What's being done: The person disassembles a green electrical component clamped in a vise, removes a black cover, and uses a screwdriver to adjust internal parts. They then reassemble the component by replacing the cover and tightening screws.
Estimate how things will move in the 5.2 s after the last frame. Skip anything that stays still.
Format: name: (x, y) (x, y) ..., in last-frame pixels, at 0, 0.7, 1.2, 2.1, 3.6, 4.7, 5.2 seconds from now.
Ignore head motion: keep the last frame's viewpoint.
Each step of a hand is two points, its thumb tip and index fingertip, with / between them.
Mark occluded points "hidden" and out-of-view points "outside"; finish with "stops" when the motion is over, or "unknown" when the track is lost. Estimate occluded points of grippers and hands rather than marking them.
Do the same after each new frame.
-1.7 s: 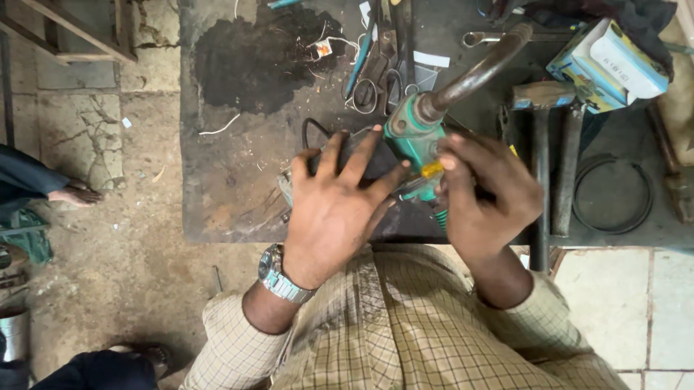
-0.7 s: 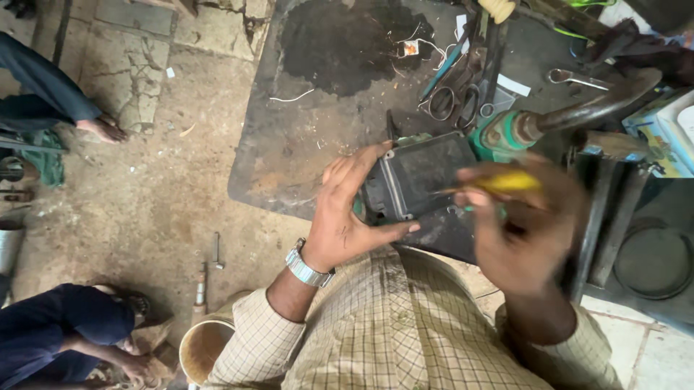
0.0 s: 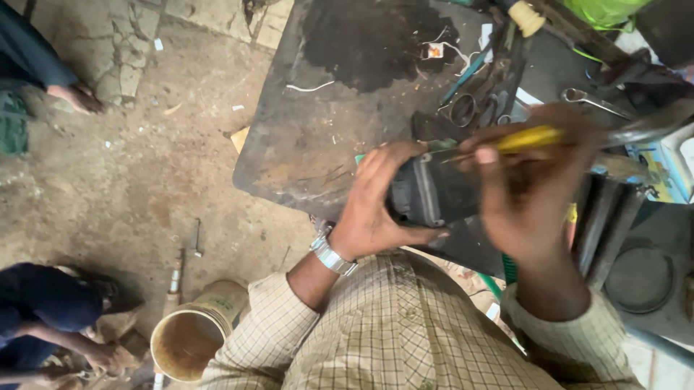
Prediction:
yellow-handled screwdriver: (507, 143) (571, 140) (499, 197) (470, 205) hidden hidden (502, 221)
green electric pump with black cover: (461, 182) (477, 178) (475, 192) (475, 187) (457, 180) (440, 179) (447, 177)
left hand: (441, 234)/(422, 147) (423, 193)/(426, 154) (435, 173)/(439, 158) (428, 168)/(428, 141) (415, 188)/(410, 163) (395, 203)/(395, 177) (398, 200)/(400, 170)
right hand: (503, 144)/(594, 105) (528, 154)/(536, 141) (479, 240)/(471, 144) (446, 244)/(439, 152) (658, 234)/(654, 230) (509, 202)/(502, 191) (588, 230)/(560, 240)

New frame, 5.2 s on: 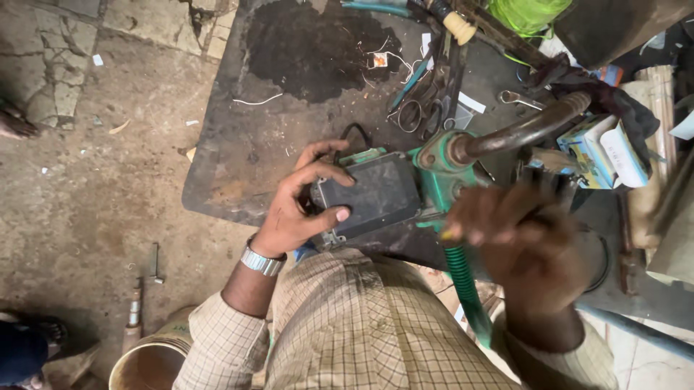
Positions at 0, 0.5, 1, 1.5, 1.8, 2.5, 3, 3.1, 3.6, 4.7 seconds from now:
yellow-handled screwdriver: (449, 233) (472, 221) (493, 209) (466, 214) (462, 215) (445, 219) (441, 218) (444, 220) (446, 218) (452, 213)
right hand: (527, 238)/(504, 249) (456, 243)/(446, 201) (502, 213)/(545, 182) (469, 221)/(501, 193) (465, 224)/(492, 198) (469, 223)/(462, 220) (464, 227)/(455, 210) (466, 223)/(456, 208) (458, 222)/(464, 200) (456, 217)/(468, 202)

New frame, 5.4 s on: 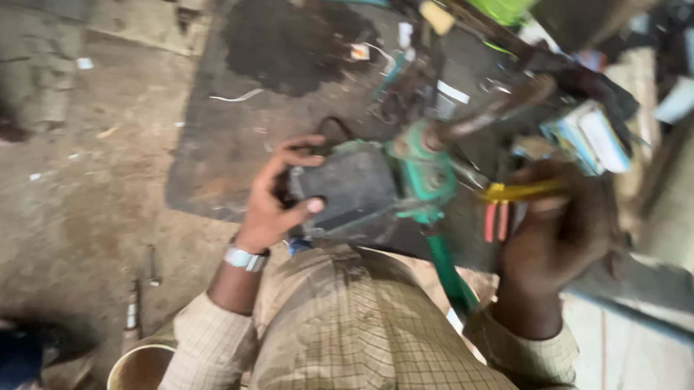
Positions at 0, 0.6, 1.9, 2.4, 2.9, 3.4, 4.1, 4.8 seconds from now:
yellow-handled screwdriver: (507, 193) (477, 219) (344, 173) (338, 148) (324, 150) (319, 148) (320, 137) (331, 142)
left hand: (324, 204)/(319, 165) (331, 206)/(324, 163) (349, 205)/(319, 140) (355, 203)/(320, 141) (351, 201)/(318, 139) (348, 201)/(315, 139) (347, 202)/(321, 145) (347, 202)/(324, 159)
right hand: (540, 191)/(540, 174) (470, 220)/(471, 212) (338, 185)/(323, 167) (333, 173)/(323, 154) (326, 176)/(324, 156) (321, 174)/(303, 156) (329, 170)/(325, 153) (329, 174)/(321, 153)

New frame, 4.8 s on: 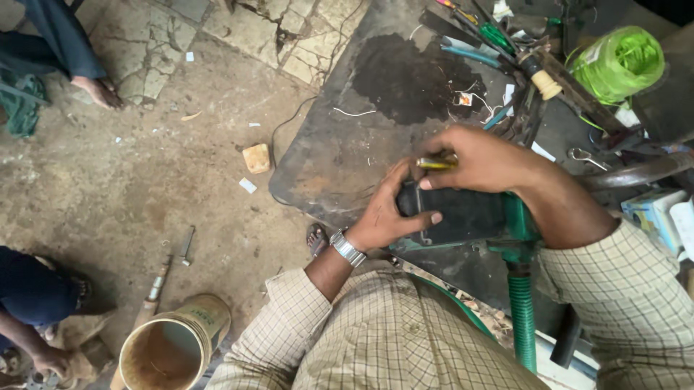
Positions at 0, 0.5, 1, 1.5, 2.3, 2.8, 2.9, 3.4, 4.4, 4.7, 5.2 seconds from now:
yellow-handled screwdriver: (436, 163) (494, 141) (484, 174) (469, 175) (451, 179) (450, 183) (449, 184) (447, 185) (450, 174) stops
green electric pump with black cover: (477, 212) (477, 209) (466, 215) (459, 215) (455, 217) stops
left hand: (437, 219)/(426, 175) (437, 219)/(434, 181) (435, 221)/(442, 171) (438, 219)/(442, 179) (437, 219)/(435, 177) (436, 221)/(436, 190) (437, 221)/(436, 189) (437, 220)/(437, 186) stops
right hand: (426, 190)/(420, 169) (473, 155)/(467, 137) (469, 178)/(512, 136) (452, 177)/(488, 141) (446, 182)/(458, 155) (444, 182)/(456, 151) (451, 186)/(458, 155) (453, 192)/(460, 165) (447, 177)/(454, 149) (446, 171)/(451, 141) (450, 182)/(448, 146)

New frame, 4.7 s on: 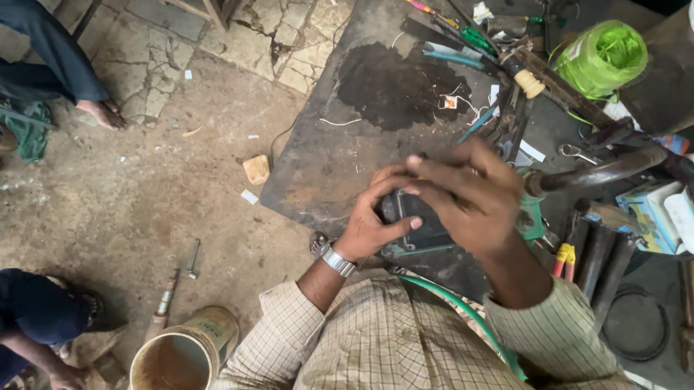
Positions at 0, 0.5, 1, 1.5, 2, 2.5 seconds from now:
right hand: (419, 177)/(418, 150) (423, 188)/(414, 154) (430, 188)/(424, 168) (414, 207)/(416, 181) (429, 195)/(424, 159) (432, 189)/(431, 172)

